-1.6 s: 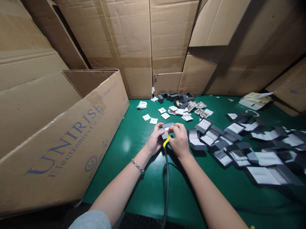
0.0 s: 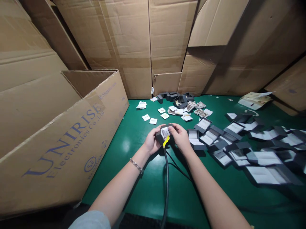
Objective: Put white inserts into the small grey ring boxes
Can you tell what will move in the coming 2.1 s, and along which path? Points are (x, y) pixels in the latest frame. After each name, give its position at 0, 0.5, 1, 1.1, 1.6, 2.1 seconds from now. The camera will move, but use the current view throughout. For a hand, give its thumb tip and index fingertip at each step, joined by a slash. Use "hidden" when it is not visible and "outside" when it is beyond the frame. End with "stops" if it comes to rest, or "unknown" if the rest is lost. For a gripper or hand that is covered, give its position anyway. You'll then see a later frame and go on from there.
small grey ring box with white lining: (164, 134) (164, 126) (160, 124) (160, 124) (161, 124) (168, 128)
left hand: (160, 129)/(165, 125) (155, 122)/(161, 123) (166, 128)/(162, 124) (165, 128)/(161, 124) (166, 129)/(161, 124) (171, 137)/(167, 125)
right hand: (169, 126)/(167, 126) (171, 125)/(171, 131) (163, 129)/(165, 136) (162, 129)/(164, 136) (168, 129)/(166, 129) (166, 131)/(163, 129)

